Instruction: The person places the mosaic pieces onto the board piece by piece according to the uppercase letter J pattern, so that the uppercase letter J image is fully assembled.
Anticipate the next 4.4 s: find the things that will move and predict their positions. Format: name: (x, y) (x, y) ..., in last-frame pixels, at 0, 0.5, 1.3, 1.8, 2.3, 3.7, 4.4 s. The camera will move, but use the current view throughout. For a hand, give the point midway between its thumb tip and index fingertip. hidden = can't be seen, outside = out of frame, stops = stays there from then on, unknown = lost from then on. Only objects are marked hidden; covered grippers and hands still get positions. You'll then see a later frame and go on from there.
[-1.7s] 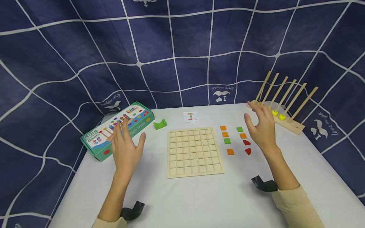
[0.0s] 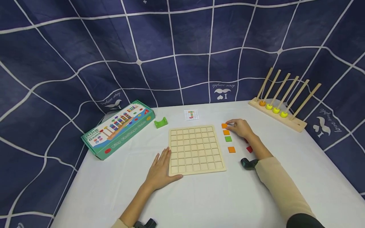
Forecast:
orange square tile: (224, 126) (223, 128) (188, 135) stops
green square tile: (228, 139) (228, 139) (228, 139) (228, 139) (228, 139) (228, 139) (210, 137)
right hand: (226, 126) (224, 129) (188, 136) (185, 137) (189, 135) (230, 140) (211, 137)

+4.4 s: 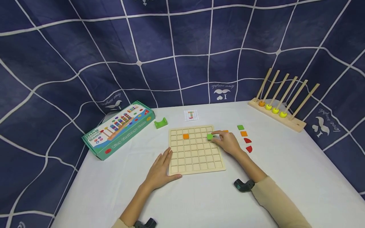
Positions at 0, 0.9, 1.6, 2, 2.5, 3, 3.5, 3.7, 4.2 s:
green square tile: (210, 137) (192, 136) stops
orange square tile: (226, 131) (226, 131) (226, 131) (226, 131) (226, 131) (226, 133) (220, 132) (215, 133) (203, 132)
right hand: (210, 137) (191, 136) (201, 134) (216, 132) (226, 132) (228, 134) (222, 133) (216, 133) (204, 133)

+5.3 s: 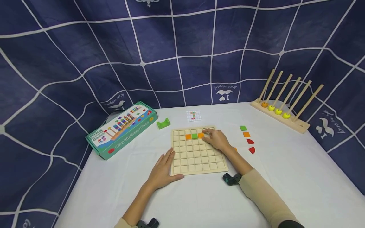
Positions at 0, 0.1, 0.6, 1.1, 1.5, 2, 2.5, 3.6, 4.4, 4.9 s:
orange square tile: (235, 149) (235, 149) (235, 149) (235, 149) (234, 150) (230, 147) (207, 144) (195, 141) stops
right hand: (201, 136) (201, 136) (213, 138) (234, 147) (234, 153) (229, 148) (206, 145) (193, 142) (201, 140) (234, 128)

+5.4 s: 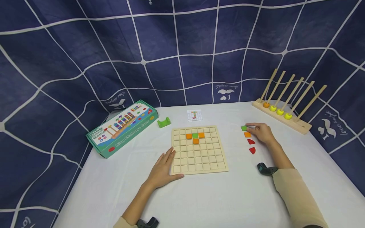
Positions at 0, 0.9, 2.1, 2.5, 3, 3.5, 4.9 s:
green square tile: (244, 128) (242, 129) (197, 146) stops
right hand: (247, 127) (245, 129) (197, 148) (196, 148) (201, 144) (228, 137) (250, 135)

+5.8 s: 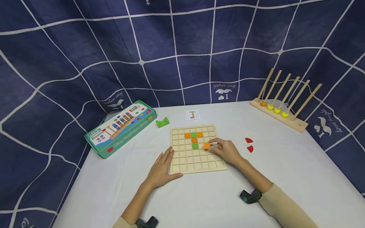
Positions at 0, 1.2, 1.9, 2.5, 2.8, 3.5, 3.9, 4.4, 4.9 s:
orange square tile: (206, 146) (196, 152) stops
red quarter-circle tile: (250, 149) (250, 149) (250, 149) (250, 149) (251, 150) (229, 147) (204, 155) (196, 158) (196, 158)
right hand: (208, 148) (202, 149) (246, 143) (252, 149) (252, 151) (229, 149) (202, 158) (194, 161) (195, 161)

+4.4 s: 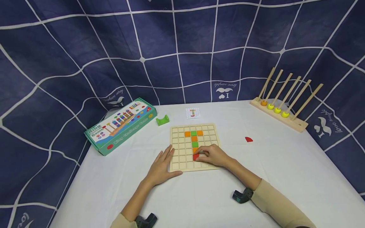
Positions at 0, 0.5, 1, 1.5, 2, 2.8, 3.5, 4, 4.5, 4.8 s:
red quarter-circle tile: (249, 139) (249, 139) (249, 139) (249, 139) (249, 139) (249, 139) (239, 138) (231, 137) stops
right hand: (193, 160) (194, 159) (194, 159) (195, 159) (219, 144) (249, 140) (240, 140) (229, 139) (236, 138) (231, 140)

